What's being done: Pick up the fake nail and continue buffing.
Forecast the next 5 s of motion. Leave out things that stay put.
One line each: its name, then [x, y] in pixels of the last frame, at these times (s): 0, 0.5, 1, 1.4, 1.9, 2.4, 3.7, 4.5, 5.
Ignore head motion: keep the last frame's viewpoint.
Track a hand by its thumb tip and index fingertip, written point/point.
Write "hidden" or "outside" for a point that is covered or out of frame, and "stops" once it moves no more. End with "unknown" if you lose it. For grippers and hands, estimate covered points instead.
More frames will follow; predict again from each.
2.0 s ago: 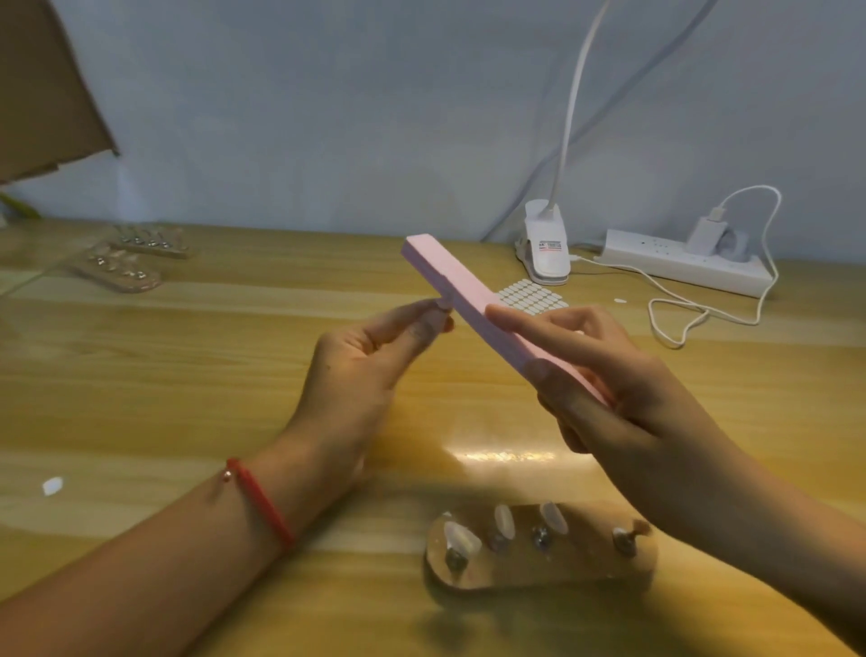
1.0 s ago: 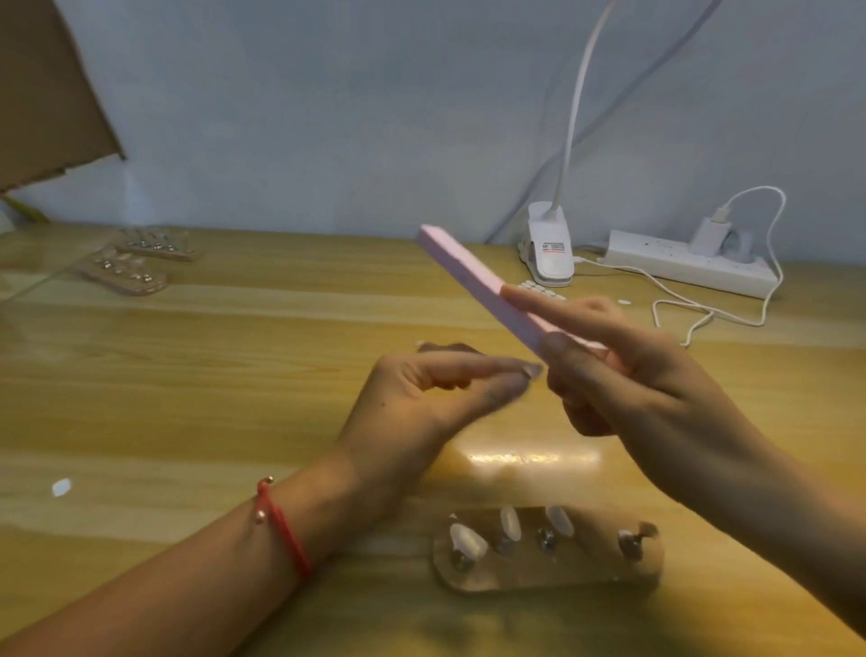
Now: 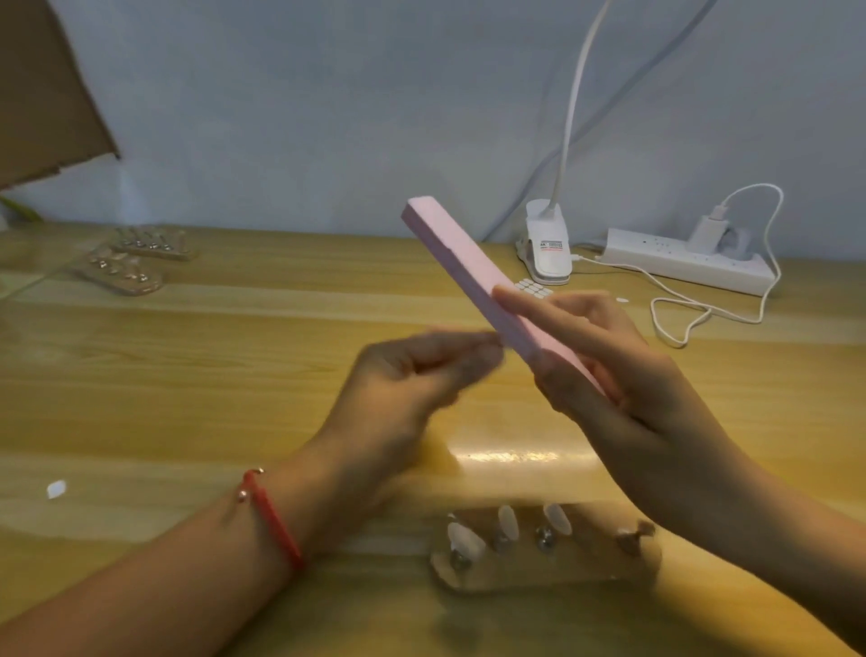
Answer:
pink nail buffer block: [506, 303] [499, 320] [487, 345] [497, 334] [524, 301] [539, 381] [554, 391] [678, 419] [742, 373]
fake nail on metal peg: [499, 343] [498, 353] [520, 377] [539, 397] [565, 423] [489, 353] [584, 518] stops
fake nail on metal peg: [633, 538] [633, 538] [633, 538] [633, 538] [633, 538] [633, 538] [633, 538] [633, 538] [644, 459]
left hand: [491, 354]/[506, 335] [497, 368]/[508, 351] [490, 369]/[497, 343] [473, 345]/[476, 317] [570, 428]/[571, 407] [492, 375]/[480, 356] [472, 370]/[472, 351] [472, 376]/[471, 352] [490, 385]/[470, 353]
right hand: [536, 362]/[500, 286] [532, 353]/[486, 304] [517, 378]/[470, 330] [530, 383]/[476, 318] [548, 336]/[510, 285] [526, 382]/[504, 315] [585, 407]/[558, 332] [656, 561]/[631, 476] [637, 477]/[661, 460]

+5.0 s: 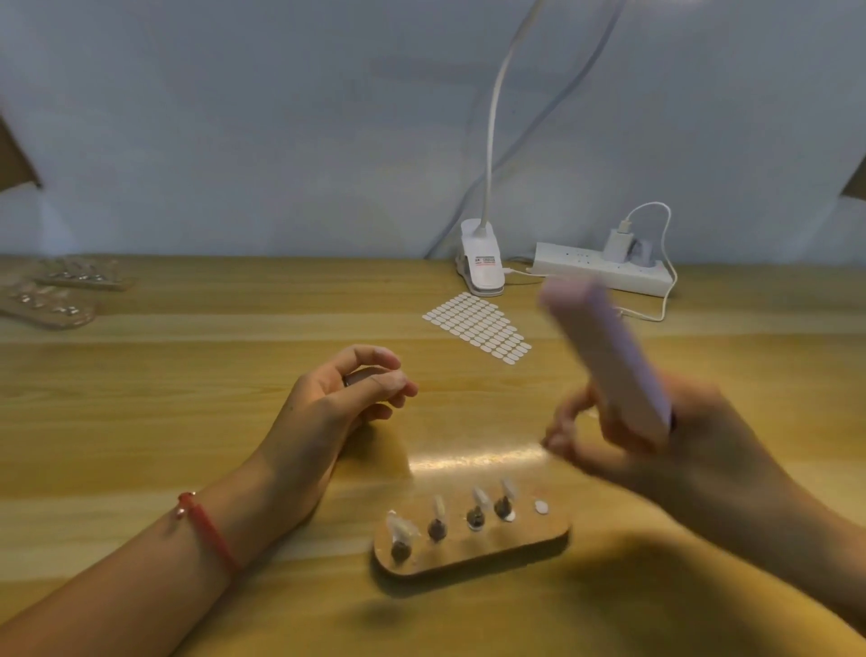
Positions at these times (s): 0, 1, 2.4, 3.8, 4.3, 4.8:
pink nail buffer block: [612, 363] [460, 367] [456, 370] [461, 360] stops
fake nail on metal peg: [551, 442] [413, 363] [392, 346] hidden hidden hidden
left hand: [422, 391]/[406, 363] [414, 384]/[421, 359] [378, 362]/[336, 358] [409, 372]/[357, 353] [399, 362]/[355, 341] [397, 369]/[362, 356]
right hand: [540, 456]/[558, 440] [484, 404]/[437, 341] [478, 405]/[438, 341] [480, 399]/[434, 340] stops

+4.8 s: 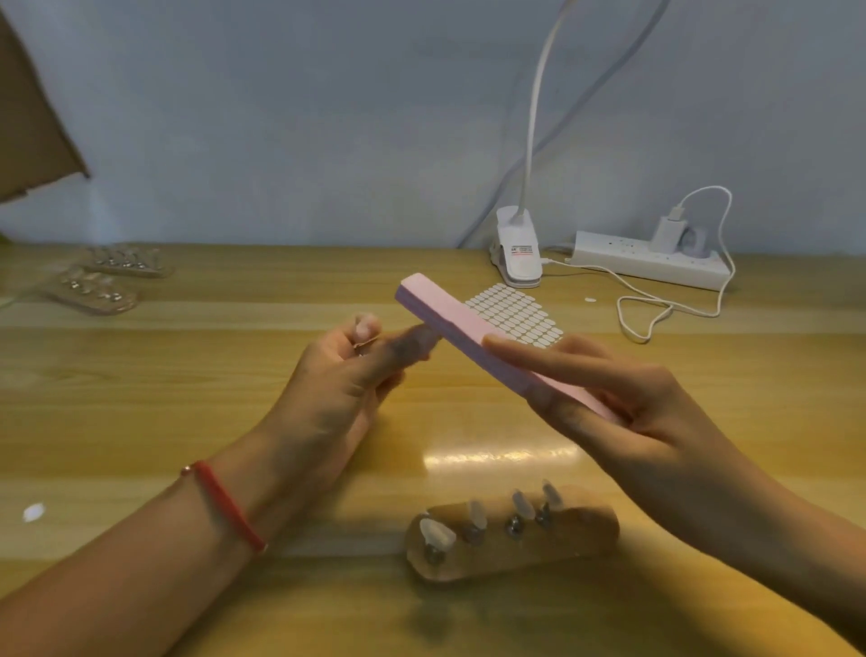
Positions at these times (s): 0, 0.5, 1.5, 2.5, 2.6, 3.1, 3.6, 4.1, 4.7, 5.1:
pink nail buffer block: [509, 355] [508, 354] [504, 364] [506, 368] [482, 377] [509, 369] [507, 369] [498, 321] [561, 299] [459, 358]
fake nail on metal peg: hidden [443, 340] hidden hidden hidden hidden hidden [512, 389] [462, 375] hidden
left hand: [433, 363]/[395, 348] [440, 372]/[404, 351] [452, 374]/[415, 346] [451, 377]/[416, 349] [503, 419]/[468, 361] [456, 390]/[425, 330] [459, 386]/[427, 327] [503, 416]/[453, 346] [446, 393]/[437, 361] [453, 409]/[473, 372]
right hand: [528, 393]/[483, 336] [530, 388]/[483, 334] [523, 397]/[473, 342] [526, 401]/[480, 345] [511, 406]/[460, 352] [531, 402]/[483, 361] [521, 407]/[481, 363] [522, 374]/[482, 301] [514, 216]/[559, 259] [411, 291]/[439, 309]

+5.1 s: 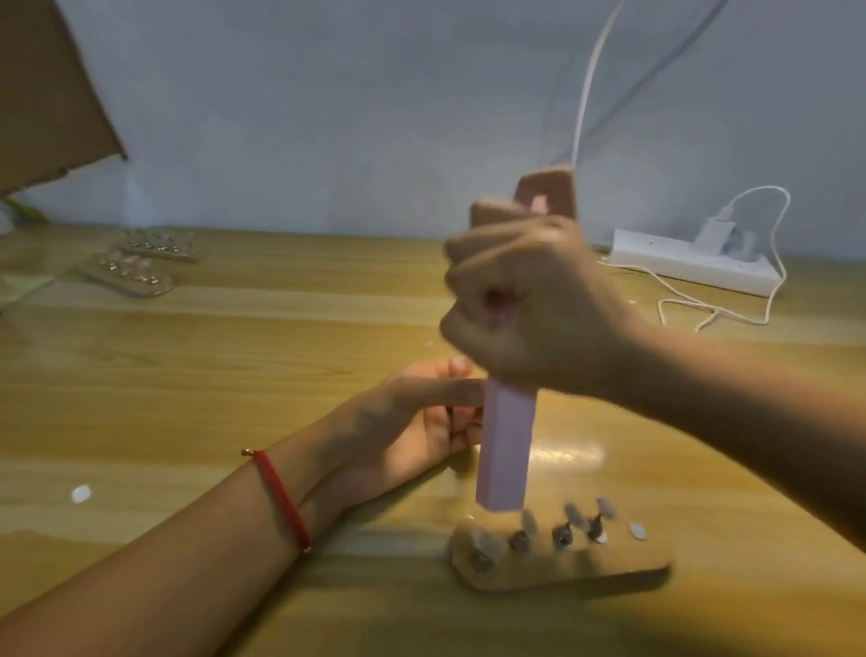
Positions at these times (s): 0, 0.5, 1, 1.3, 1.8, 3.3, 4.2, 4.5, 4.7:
pink nail buffer block: [516, 360] [505, 354] [507, 294] [544, 224] [607, 309] [524, 321] [539, 292] [524, 345] [547, 270]
left hand: [511, 414]/[521, 374] [504, 407]/[501, 370] [503, 397]/[507, 385] [501, 379]/[509, 375] [500, 378]/[511, 364] [490, 386]/[496, 356] [494, 387]/[493, 371] [497, 390]/[501, 370] [503, 391]/[491, 371]
right hand: [464, 288]/[499, 309] [454, 274]/[481, 289] [460, 232]/[498, 231] [508, 147]/[549, 165] [568, 237]/[612, 261] [483, 248]/[517, 275] [495, 224]/[531, 243] [476, 260]/[506, 284] [510, 207]/[540, 234]

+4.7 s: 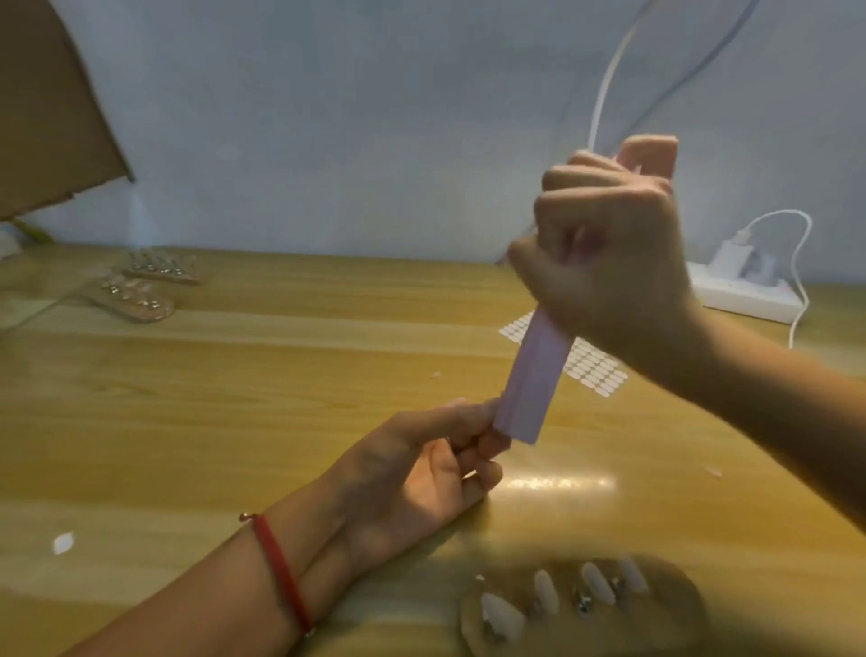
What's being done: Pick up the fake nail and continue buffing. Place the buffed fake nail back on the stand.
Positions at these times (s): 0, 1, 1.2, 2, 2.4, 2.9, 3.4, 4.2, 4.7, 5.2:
pink nail buffer block: [563, 309] [597, 379] [570, 361] [648, 393] [584, 397] [538, 402] [608, 405] [628, 435] stops
wooden nail stand: [582, 610] [582, 610] [582, 610] [582, 610] [582, 610] [582, 610] [582, 610] [582, 610] [585, 618] [792, 615]
fake nail on metal peg: [628, 578] [628, 578] [628, 578] [628, 578] [628, 578] [628, 578] [628, 578] [628, 578] [628, 578] [848, 584]
fake nail on metal peg: hidden [521, 407] [521, 406] [519, 404] [529, 420] [522, 408] [514, 397] [668, 530] [691, 600] outside
left hand: [517, 445]/[503, 416] [513, 423]/[440, 395] [527, 445]/[443, 404] [513, 422]/[440, 390] [519, 449]/[449, 401] [508, 439]/[440, 400] [517, 429]/[436, 382] [519, 424]/[469, 385] [504, 426]/[468, 397] [494, 443]/[466, 404]
right hand: [523, 241]/[556, 271] [531, 321]/[586, 340] [526, 311]/[577, 330] [604, 333]/[638, 361] [536, 323]/[577, 357] [500, 332]/[547, 358] [552, 345]/[559, 361] [685, 527]/[631, 442] [702, 640]/[643, 523] outside/[810, 484]

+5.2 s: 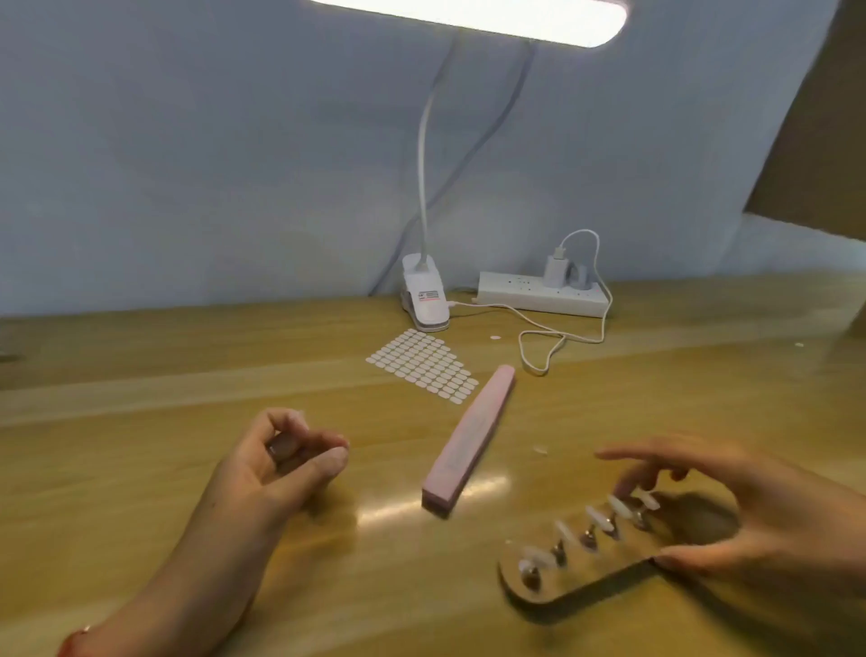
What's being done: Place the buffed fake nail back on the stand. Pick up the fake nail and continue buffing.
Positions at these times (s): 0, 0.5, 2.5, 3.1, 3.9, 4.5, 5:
pink nail buffer block: [471, 435] [471, 435] hidden hidden hidden [518, 420] [520, 422]
wooden nail stand: outside outside outside [141, 451] [323, 500] [372, 512] [428, 558]
clear fake nail on metal peg: hidden hidden hidden hidden [277, 444] [305, 500] [372, 591]

